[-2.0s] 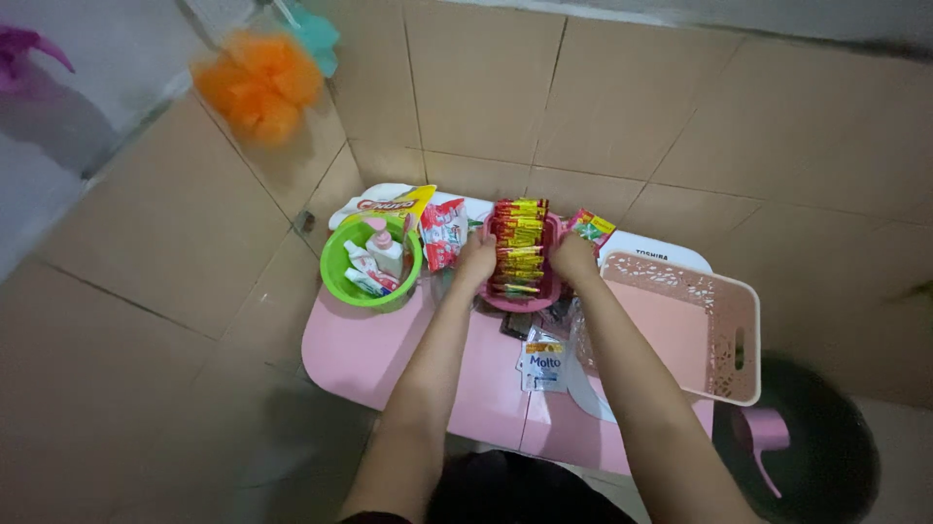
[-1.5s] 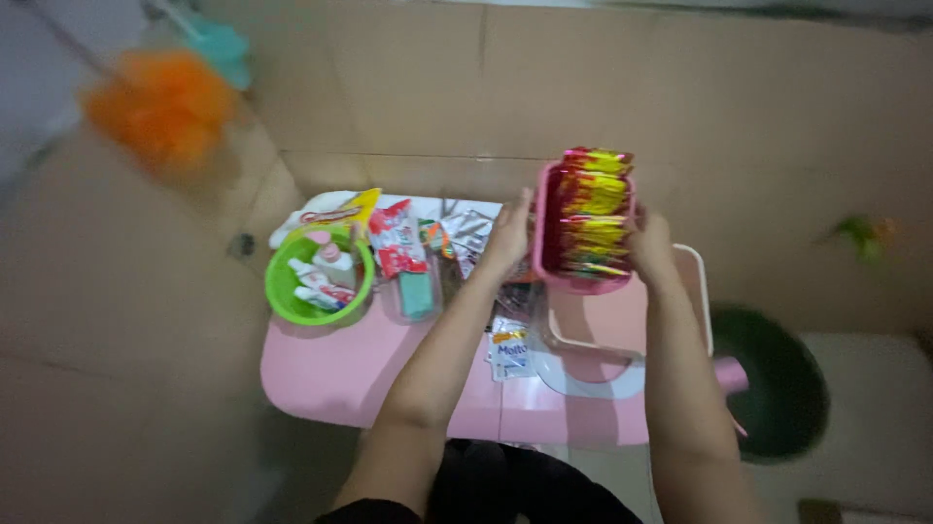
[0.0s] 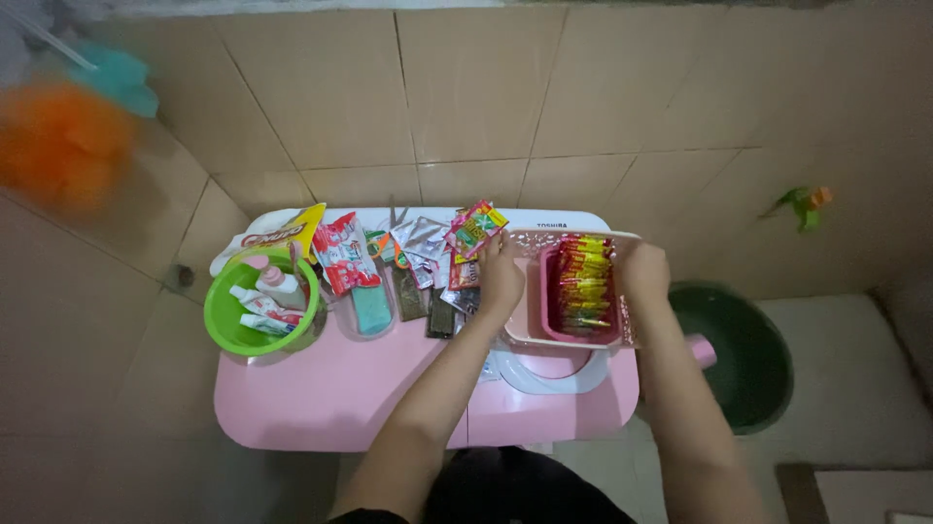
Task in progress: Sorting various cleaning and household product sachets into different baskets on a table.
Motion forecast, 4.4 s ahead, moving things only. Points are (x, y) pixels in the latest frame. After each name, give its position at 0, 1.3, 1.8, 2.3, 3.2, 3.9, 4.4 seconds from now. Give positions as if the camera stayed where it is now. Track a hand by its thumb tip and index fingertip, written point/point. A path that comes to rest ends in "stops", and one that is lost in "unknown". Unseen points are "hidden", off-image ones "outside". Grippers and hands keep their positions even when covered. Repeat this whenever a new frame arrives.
left hand: (508, 264)/(504, 230) (498, 246)/(483, 228) (449, 296)/(442, 270) (421, 256)/(419, 252) (380, 241)/(378, 237) (426, 275)/(423, 254) (472, 278)/(467, 261)
right hand: (618, 256)/(621, 254) (528, 257)/(528, 245) (458, 254)/(464, 246) (485, 229)/(482, 220) (453, 259)/(461, 239) (446, 266)/(451, 257) (478, 248)/(479, 239)

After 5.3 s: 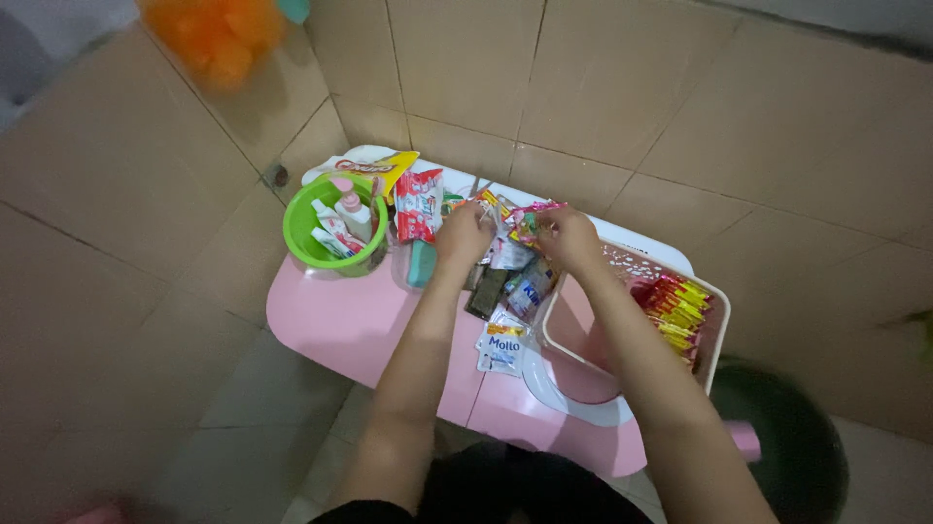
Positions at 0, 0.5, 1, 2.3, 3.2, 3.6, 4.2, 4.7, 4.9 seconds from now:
red and white pouch: hidden hidden hidden (601, 238) (587, 252) (587, 247) (592, 265) stops
left hand: (491, 224)/(483, 220) (480, 219)/(474, 215) (487, 217)/(482, 205) (593, 227)/(579, 219) (575, 236)/(572, 208) (583, 245)/(577, 208) (422, 224)/(406, 200) (419, 234)/(395, 210) (429, 224)/(391, 198)
right hand: (536, 234)/(541, 222) (499, 262)/(502, 262) (503, 256)/(513, 257) (618, 231)/(619, 221) (605, 247)/(622, 226) (588, 250)/(616, 217) (436, 208)/(441, 191) (421, 186)/(427, 186) (439, 170)/(435, 175)

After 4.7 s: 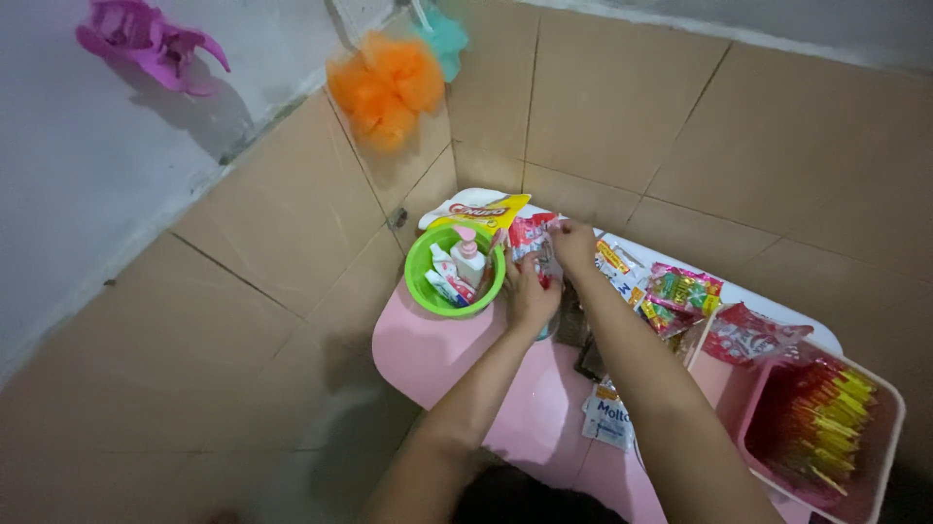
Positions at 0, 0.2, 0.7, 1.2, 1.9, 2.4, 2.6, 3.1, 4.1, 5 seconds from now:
red and white pouch: (535, 243) (559, 236) (770, 309) (771, 329) (754, 332) stops
white Molto sachet: hidden hidden hidden hidden hidden hidden hidden hidden (640, 259) (694, 262)
left hand: (555, 279)/(532, 252) (570, 271)/(535, 242) (751, 305)/(737, 252) (730, 327)/(748, 315) (666, 286)/(660, 256) (632, 301)/(621, 254) (630, 289)/(607, 235) (599, 275)/(577, 230) (637, 289)/(622, 235) (683, 267)/(691, 256)
right hand: (550, 227)/(555, 227) (578, 215)/(571, 219) (811, 289)/(800, 289) (751, 348)/(759, 325) (747, 321)/(783, 291) (654, 290)/(657, 276) (651, 288)/(655, 277) (623, 283)/(637, 245) (668, 236)/(666, 236) (714, 271)/(713, 261)

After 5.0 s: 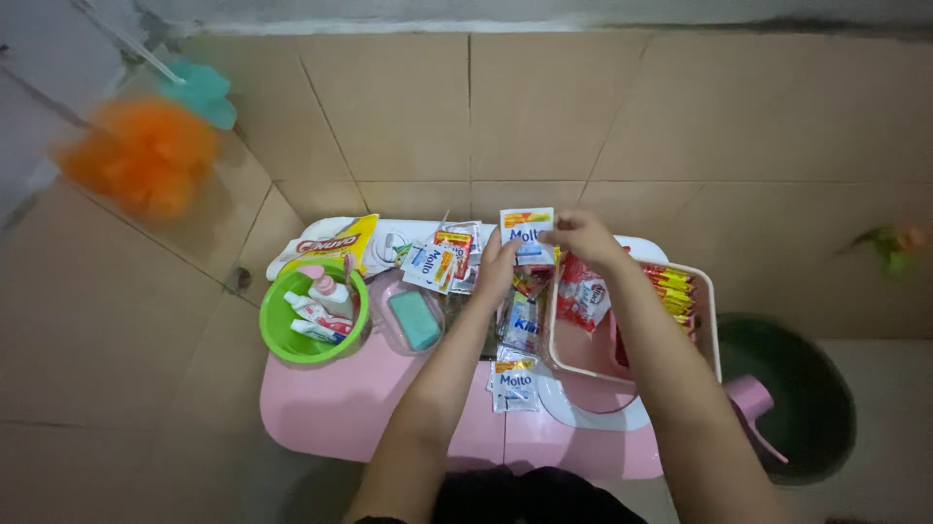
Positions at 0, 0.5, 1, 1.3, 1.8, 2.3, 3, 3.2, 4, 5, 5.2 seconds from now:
white Molto sachet: (526, 236) (531, 247) (389, 250) (387, 245) (431, 267) (379, 244) (415, 265) (407, 258) (417, 262) (495, 261) (510, 253)
white Molto sachet: (429, 265) (429, 265) (423, 260) (430, 258) (421, 247) hidden hidden hidden hidden hidden hidden
white Molto sachet: hidden hidden hidden hidden hidden (433, 257) (419, 257) (412, 253) (423, 261) hidden hidden
white Molto sachet: hidden hidden hidden hidden hidden hidden hidden hidden (458, 218) (534, 240) (567, 214)
left hand: (520, 243)/(523, 230) (533, 256)/(533, 251) (402, 252)/(382, 242) (406, 243)/(391, 236) (435, 261)/(435, 243) (396, 243)/(405, 233) (396, 256)/(423, 237) (409, 271)/(432, 250) (431, 265)/(434, 247) (471, 246)/(509, 240) (523, 268)/(529, 257)
right hand: (542, 238)/(540, 229) (552, 233)/(549, 225) (428, 262)/(438, 249) (440, 261)/(447, 245) (414, 244)/(398, 228) (424, 292)/(437, 262) (406, 240)/(403, 232) (440, 196)/(436, 188) (464, 215)/(467, 213) (558, 244)/(558, 240) (573, 242)/(572, 239)

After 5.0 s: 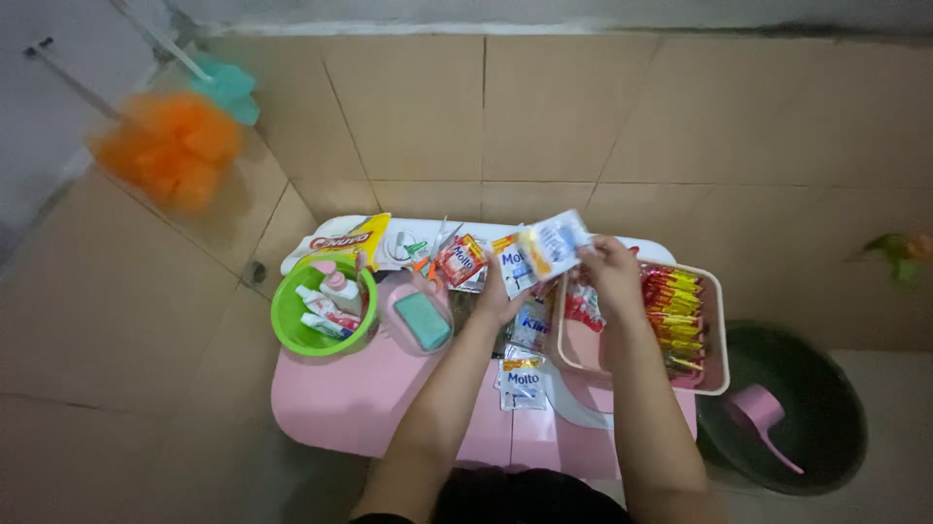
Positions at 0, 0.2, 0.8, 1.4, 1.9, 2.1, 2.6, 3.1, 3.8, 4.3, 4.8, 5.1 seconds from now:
white Molto sachet: (513, 265) (530, 257) (599, 290) (607, 303) (609, 298) (615, 299) (623, 295) (599, 294) (612, 296) hidden hidden hidden
white Molto sachet: (554, 245) (587, 220) (597, 279) hidden hidden hidden hidden hidden hidden hidden hidden hidden
pink and green Rinso sachet: (552, 248) (552, 248) (552, 248) (552, 248) (552, 248) (552, 248) (552, 248) (552, 248) (552, 248) (535, 241) (523, 241) (502, 268)
left hand: (490, 249)/(528, 244) (541, 272)/(547, 262) (593, 289)/(602, 284) (603, 336)/(605, 335) (600, 343)/(600, 341) (602, 340)/(598, 340) (605, 336)/(596, 336) (596, 338)/(575, 333) (587, 312)/(584, 307) (488, 273)/(466, 240) (507, 274)/(495, 250) (491, 246)/(497, 233)
right hand: (578, 249)/(577, 246) (593, 248)/(592, 245) (601, 284)/(599, 240) (604, 302)/(597, 293) (621, 304)/(618, 292) (623, 317)/(613, 308) (624, 326)/(611, 313) (601, 325)/(592, 319) (608, 312)/(606, 304) (535, 258)/(536, 240) (525, 243)/(535, 236) (496, 249)/(496, 245)

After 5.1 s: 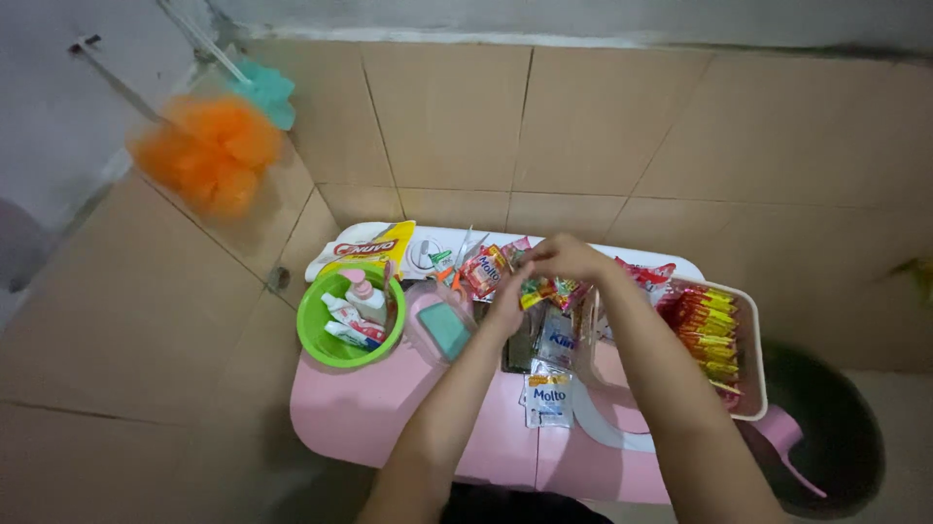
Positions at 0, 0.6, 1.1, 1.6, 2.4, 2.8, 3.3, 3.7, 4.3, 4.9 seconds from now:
pink and green Rinso sachet: (536, 287) (456, 272) (443, 279) hidden hidden hidden hidden hidden hidden hidden
pink and green Rinso sachet: hidden (557, 299) (547, 268) (503, 264) (452, 268) (476, 273) stops
white and yellow So Klin sachet: hidden hidden hidden (564, 282) (568, 282) (559, 252) (567, 251) (571, 260) (529, 281) (508, 295)
left hand: (528, 264)/(533, 251) (452, 278)/(437, 263) (471, 277)/(420, 259) (491, 265)/(482, 263) (469, 271)/(450, 258) (536, 275)/(511, 254) (568, 285)/(565, 271) (529, 272)/(532, 273) (536, 287)/(521, 269) (501, 286)/(501, 285)
right hand: (532, 267)/(530, 262) (560, 288)/(559, 266) (552, 261)/(553, 259) (553, 249)/(551, 246) (576, 266)/(574, 261) (571, 240)/(576, 240) (584, 274)/(591, 263) (586, 271)/(587, 264) (537, 259)/(532, 234) (559, 311)/(560, 302)

